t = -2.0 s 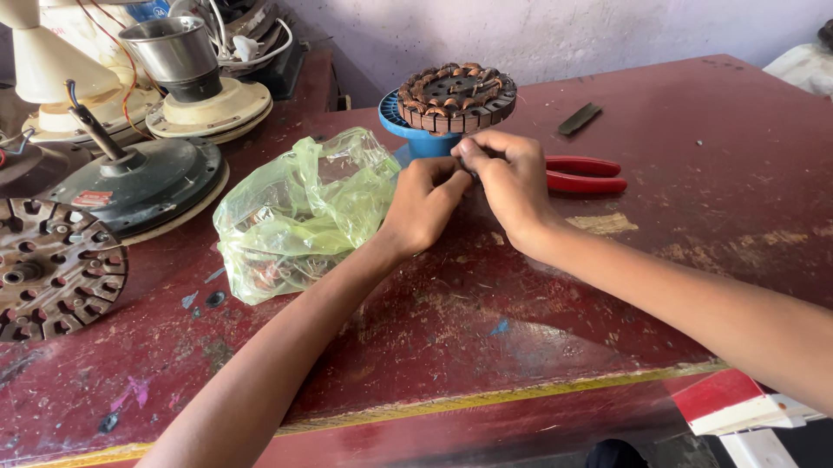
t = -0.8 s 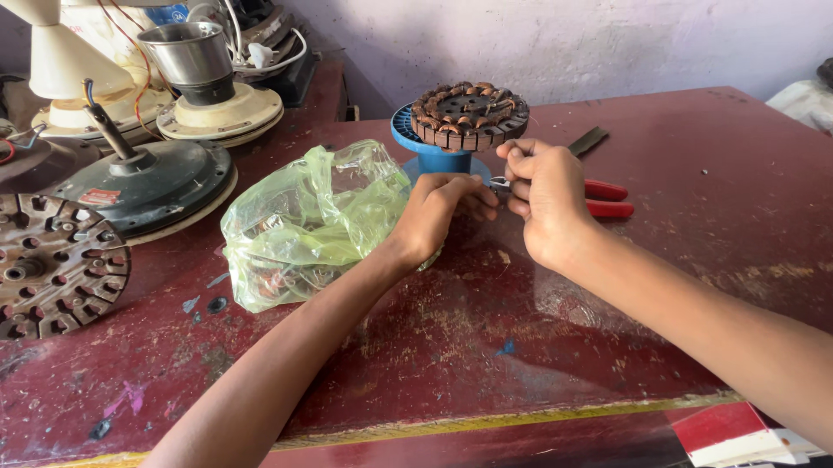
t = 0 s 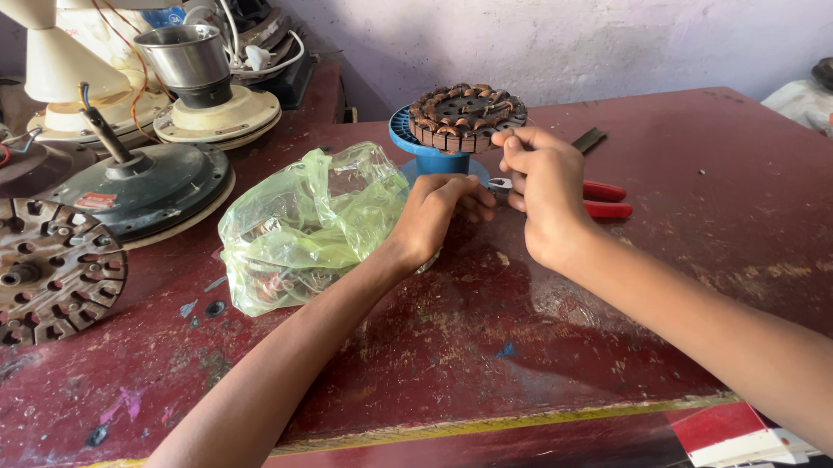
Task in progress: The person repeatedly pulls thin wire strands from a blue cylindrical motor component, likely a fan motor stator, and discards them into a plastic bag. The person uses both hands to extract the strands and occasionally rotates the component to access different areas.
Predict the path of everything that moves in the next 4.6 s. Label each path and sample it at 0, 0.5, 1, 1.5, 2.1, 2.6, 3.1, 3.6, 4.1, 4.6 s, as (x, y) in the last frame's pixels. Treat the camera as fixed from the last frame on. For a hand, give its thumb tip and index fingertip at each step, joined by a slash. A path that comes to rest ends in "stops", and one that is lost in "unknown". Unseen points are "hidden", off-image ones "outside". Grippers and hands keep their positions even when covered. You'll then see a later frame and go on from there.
thin copper wire: (492, 172) (495, 174) (436, 181) (449, 179) (445, 198) (452, 203) (454, 203) (459, 185) (464, 173) (484, 180)
left hand: (469, 176)/(488, 201) (469, 176)/(488, 202) (417, 140)/(461, 171) (446, 152)/(454, 171) (449, 151)/(455, 167) (459, 157)/(462, 167) (463, 157)/(468, 159) (453, 165)/(453, 185) (449, 165)/(454, 174) (486, 210)/(476, 205)
right hand: (510, 143)/(497, 142) (518, 147)/(505, 143) (458, 183)/(447, 179) (466, 207)/(456, 199) (448, 239)/(442, 234) (447, 248)/(453, 247) (445, 252)/(456, 250) (454, 217)/(459, 228) (473, 174)/(475, 200) (483, 156)/(466, 176)

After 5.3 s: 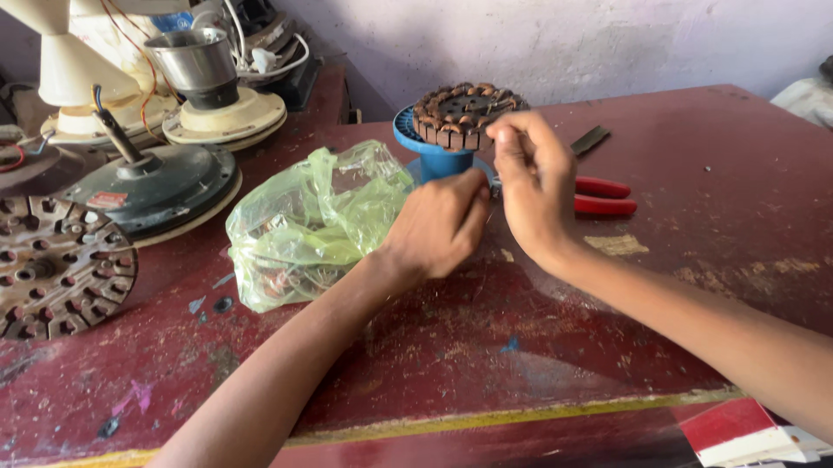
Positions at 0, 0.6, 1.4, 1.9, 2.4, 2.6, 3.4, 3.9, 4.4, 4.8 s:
thin copper wire: (492, 169) (429, 239) (475, 161) (484, 180) (484, 192) (480, 194) (503, 214) (495, 194) (450, 187) (440, 231)
left hand: (475, 196)/(473, 197) (451, 150)/(459, 171) (474, 175)/(477, 170) (489, 208)/(489, 203) (498, 219)/(498, 215) (492, 224)/(489, 224) (500, 239)/(492, 246) (460, 176)/(488, 200) (446, 159)/(470, 175) (449, 170)/(456, 196)
right hand: (500, 126)/(486, 138) (428, 282)/(451, 284) (478, 151)/(469, 169) (479, 166)/(472, 172) (477, 170)/(467, 165) (472, 171)/(461, 164) (510, 176)/(507, 174) (514, 141)/(494, 126) (462, 207)/(450, 207) (436, 246)/(430, 254)

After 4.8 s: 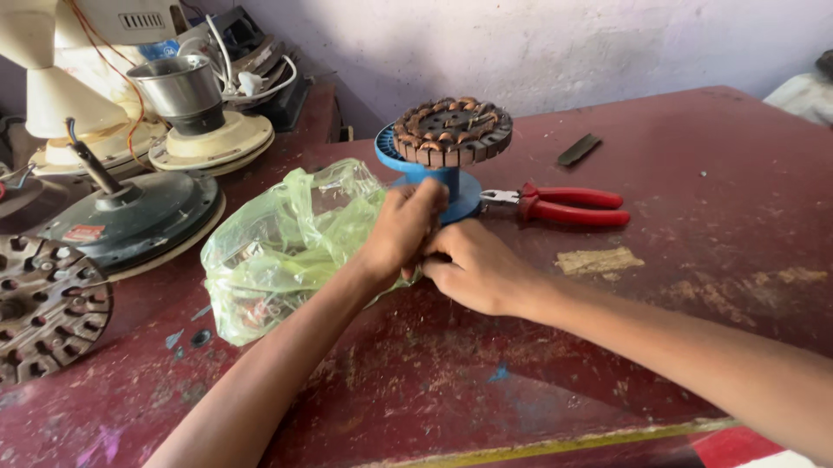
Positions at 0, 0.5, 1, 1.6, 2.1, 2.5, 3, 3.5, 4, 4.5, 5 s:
thin copper wire: (426, 250) (463, 200) (477, 213) (430, 198) (425, 198) (443, 188) (459, 203) (463, 190) (469, 188) (463, 182) (439, 186)
left hand: (431, 186)/(441, 212) (457, 201)/(456, 239) (471, 214)/(456, 255) (424, 202)/(441, 199) (417, 171)/(450, 196) (434, 180)/(444, 208) (462, 213)/(462, 237) (447, 192)/(463, 217) (445, 194)/(459, 207) (447, 194)/(459, 207) (427, 188)/(448, 200)
right hand: (421, 266)/(416, 274) (458, 172)/(440, 189) (480, 172)/(471, 181) (434, 198)/(419, 189) (448, 232)/(432, 215) (447, 183)/(458, 195) (456, 184)/(446, 192) (472, 166)/(460, 174) (484, 150)/(471, 156) (470, 144)/(460, 132) (439, 177)/(432, 164)

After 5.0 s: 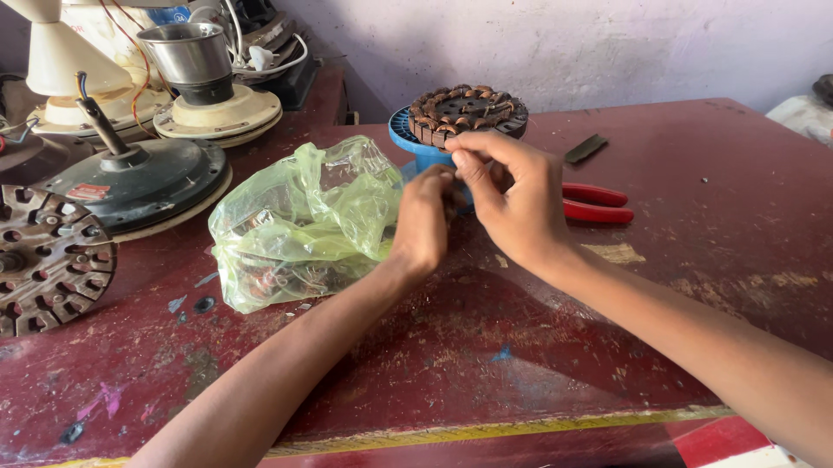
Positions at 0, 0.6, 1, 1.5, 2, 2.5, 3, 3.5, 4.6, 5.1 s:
thin copper wire: (454, 169) (433, 198) (427, 214) (462, 180) (480, 199) (490, 208) (491, 211) (448, 194) (485, 232) (487, 224)
left hand: (441, 171)/(460, 186) (418, 167)/(449, 175) (421, 149)/(428, 175) (455, 188)/(456, 220) (472, 206)/(462, 238) (482, 215)/(471, 247) (483, 215)/(471, 244) (455, 198)/(469, 220) (467, 193)/(471, 236) (469, 196)/(478, 238)
right hand: (458, 157)/(451, 144) (454, 231)/(440, 227) (443, 243)/(435, 238) (468, 167)/(456, 184) (495, 162)/(482, 175) (503, 162)/(492, 174) (514, 149)/(502, 163) (457, 178)/(446, 182) (505, 165)/(496, 163) (505, 175)/(502, 162)

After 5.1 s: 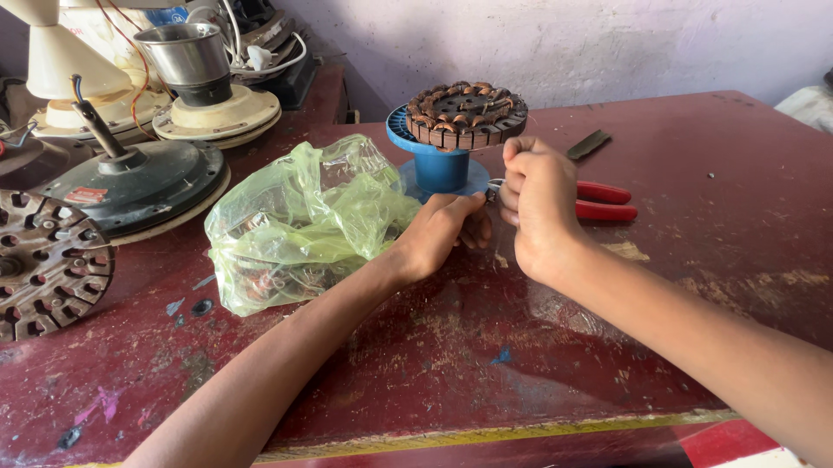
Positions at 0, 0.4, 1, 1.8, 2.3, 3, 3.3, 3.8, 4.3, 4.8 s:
thin copper wire: (493, 221) (453, 201) (498, 219) (416, 213) (427, 187) (467, 175) (467, 160) (432, 188) (419, 216) (417, 236)
left hand: (475, 192)/(485, 236) (436, 172)/(456, 193) (481, 184)/(501, 233) (411, 138)/(453, 172) (415, 128)/(415, 158) (459, 160)/(474, 204) (456, 159)/(456, 201) (410, 160)/(406, 149) (402, 161)/(418, 176) (393, 144)/(412, 177)
right hand: (513, 169)/(509, 157) (471, 212)/(458, 206) (518, 158)/(509, 162) (423, 241)/(427, 228) (381, 314)/(433, 186) (467, 173)/(457, 198) (483, 166)/(480, 174) (460, 186)/(443, 190) (416, 219)/(410, 229) (423, 231)/(416, 251)

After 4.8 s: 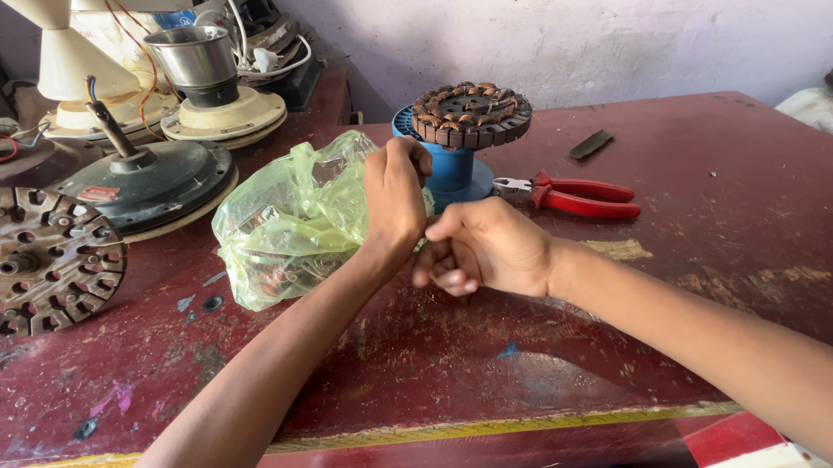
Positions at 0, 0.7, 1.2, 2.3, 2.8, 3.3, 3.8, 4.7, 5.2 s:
thin copper wire: (426, 234) (436, 206) (452, 173) (432, 200) (438, 193) (437, 192) (420, 207) (429, 212) (420, 212)
left hand: (401, 142)/(420, 176) (411, 145)/(430, 177) (472, 203)/(462, 195) (404, 148)/(421, 168) (435, 163)/(461, 198) (427, 169)/(430, 170) (426, 150)/(443, 193) (412, 176)/(420, 145) (415, 170)/(437, 171)
right hand: (433, 228)/(426, 248) (442, 204)/(448, 212) (457, 163)/(437, 187) (439, 205)/(426, 205) (440, 225)/(445, 197) (439, 203)/(438, 192) (418, 221)/(429, 220) (430, 223)/(435, 199) (430, 222)/(418, 218)

